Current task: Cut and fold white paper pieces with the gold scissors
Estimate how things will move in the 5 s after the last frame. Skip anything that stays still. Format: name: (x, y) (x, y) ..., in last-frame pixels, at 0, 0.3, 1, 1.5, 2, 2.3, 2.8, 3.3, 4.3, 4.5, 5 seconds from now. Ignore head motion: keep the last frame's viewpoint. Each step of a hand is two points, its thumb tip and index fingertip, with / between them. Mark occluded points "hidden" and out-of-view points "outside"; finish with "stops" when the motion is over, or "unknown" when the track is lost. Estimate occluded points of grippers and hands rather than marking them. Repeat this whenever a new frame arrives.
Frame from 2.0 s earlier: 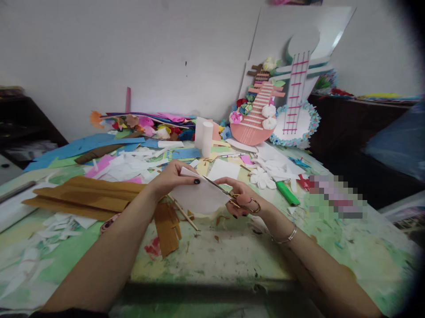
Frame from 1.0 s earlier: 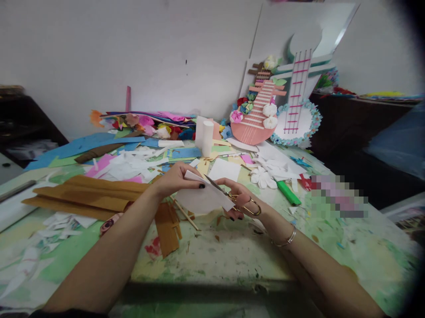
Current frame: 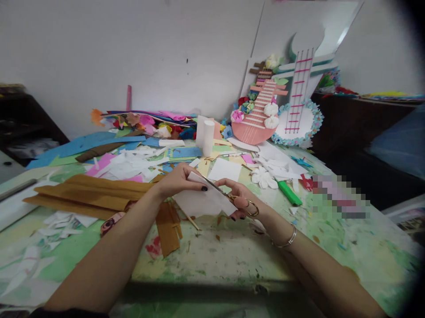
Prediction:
gold scissors: (232, 198) (232, 199) (230, 200) (229, 201) (229, 202) (229, 201) (242, 182) (257, 193) (275, 198) stops
irregular white paper sheet: (203, 201) (202, 203) (202, 207) (202, 209) (204, 212) (204, 212) (204, 204) (167, 157) (157, 169) stops
rectangular white paper piece: (226, 170) (226, 170) (226, 170) (226, 170) (226, 170) (226, 170) (226, 170) (226, 170) (228, 177) (227, 177) (216, 192)
left hand: (206, 189)/(205, 188) (208, 192)/(207, 190) (211, 196)/(210, 195) (211, 199)/(210, 198) (214, 203)/(211, 201) (214, 202)/(211, 201) (209, 192)/(207, 193) (166, 147)/(167, 159) (215, 181)/(210, 178) (215, 183)/(209, 176) (202, 187)/(202, 183)
right hand: (238, 201)/(214, 189) (240, 201)/(212, 190) (233, 201)/(211, 190) (237, 202)/(215, 193) (236, 204)/(218, 194) (234, 204)/(219, 193) (238, 180)/(233, 172) (269, 198)/(255, 195) (231, 181)/(234, 173) (240, 183)/(244, 168) (240, 200)/(228, 192)

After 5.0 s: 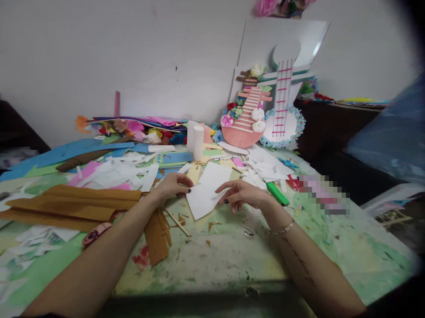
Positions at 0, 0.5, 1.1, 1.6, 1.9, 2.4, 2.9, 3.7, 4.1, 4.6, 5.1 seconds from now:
rectangular white paper piece: (205, 196) (231, 169) (230, 171) (222, 186) (204, 191) (206, 198) stops
thin wooden stick: (173, 218) (173, 218) (178, 231) (154, 205) (153, 202) stops
left hand: (192, 192)/(193, 188) (229, 217)/(227, 192) (186, 199)/(189, 185) (208, 208)/(196, 173) (190, 199)/(198, 193) (191, 210)/(191, 215) (192, 203)/(185, 210) (190, 200)/(183, 206) (189, 200)/(183, 207) (189, 200)/(183, 206) (191, 199)/(201, 197)
right hand: (229, 203)/(218, 195) (247, 166)/(244, 161) (241, 169)/(237, 163) (226, 180)/(223, 177) (220, 190)/(220, 187) (229, 208)/(226, 210) (223, 197)/(228, 204) stops

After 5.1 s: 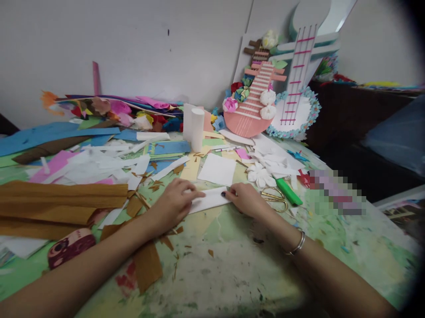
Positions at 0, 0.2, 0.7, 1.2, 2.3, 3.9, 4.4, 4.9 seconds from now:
rectangular white paper piece: (209, 198) (212, 197) (215, 196) (218, 196) (208, 199) stops
left hand: (190, 200)/(202, 197) (188, 208)/(213, 203) (202, 208)/(221, 205) (213, 208)/(230, 202) (180, 221)/(191, 221) (204, 199)/(198, 199) (201, 198)/(197, 199) (206, 197)/(196, 199)

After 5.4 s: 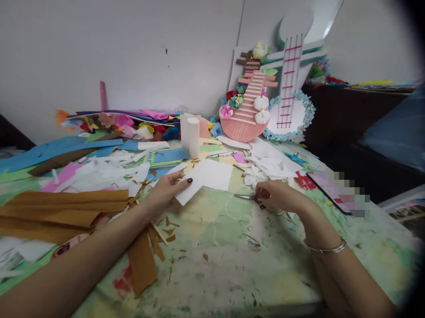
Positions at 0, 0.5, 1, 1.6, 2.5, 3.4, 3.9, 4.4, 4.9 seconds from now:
gold scissors: (255, 198) (256, 204) (233, 203) (226, 216) (228, 213) (228, 210) (227, 216) (225, 212) (224, 213)
rectangular white paper piece: (193, 183) (181, 173) (177, 175) (180, 178) (183, 182) (187, 185) (192, 192) (186, 183) (190, 185)
left hand: (194, 181)/(191, 183) (183, 178)/(185, 172) (181, 176)/(181, 169) (182, 177)/(183, 171) (186, 181)/(187, 175) (190, 185)/(193, 180) (193, 193)/(198, 188) (196, 183)/(192, 179) (198, 187)/(194, 183)
right hand: (265, 203)/(259, 199) (267, 210)/(254, 203) (245, 201)/(218, 212) (237, 206)/(216, 231) (246, 205)/(216, 227) (245, 202)/(213, 224) (247, 208)/(204, 225) (236, 201)/(208, 219) (230, 205)/(206, 217)

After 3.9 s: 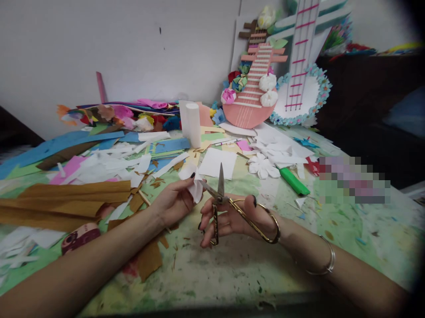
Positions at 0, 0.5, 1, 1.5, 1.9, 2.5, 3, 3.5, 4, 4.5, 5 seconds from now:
rectangular white paper piece: (193, 181) (186, 171) (190, 174) (189, 173) (187, 171) (191, 177) (194, 179) (194, 177) (195, 182) (192, 186) (196, 190)
left hand: (195, 182)/(199, 177) (196, 172)/(192, 167) (198, 176)/(194, 172) (199, 175)/(198, 170) (197, 173)/(197, 168) (200, 181)/(200, 172) (203, 183)/(203, 177) (201, 181)/(203, 174) (205, 186)/(205, 179) (192, 182)/(197, 175) (199, 183)/(198, 180)
right hand: (251, 196)/(205, 214) (239, 189)/(209, 208) (232, 193)/(208, 206) (244, 192)/(218, 198) (236, 205)/(223, 200) (244, 192)/(218, 197) (244, 187)/(219, 192) (240, 194)/(225, 192) (240, 190)/(220, 193) (235, 213)/(221, 197) (239, 209)/(222, 196)

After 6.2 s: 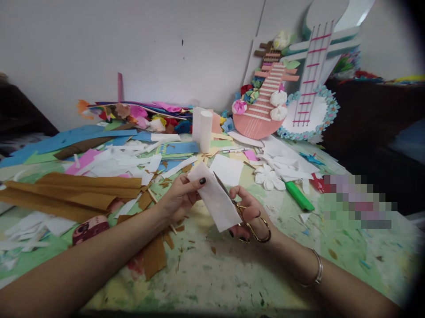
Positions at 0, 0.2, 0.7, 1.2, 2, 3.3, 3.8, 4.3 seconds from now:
rectangular white paper piece: (214, 196) (214, 196) (216, 203) (219, 202) (221, 207) (219, 214) stops
left hand: (208, 181)/(209, 178) (206, 178)/(207, 179) (209, 182)/(209, 183) (207, 181)/(206, 168) (205, 180)/(200, 178) (207, 188)/(211, 194) (210, 193)/(212, 196) (209, 192)/(211, 196)
right hand: (253, 210)/(233, 200) (254, 208)/(233, 201) (254, 209)/(231, 203) (256, 209)/(228, 200) (259, 209)/(228, 201) (251, 220)/(224, 202) (250, 217)/(223, 201) (249, 224)/(226, 202)

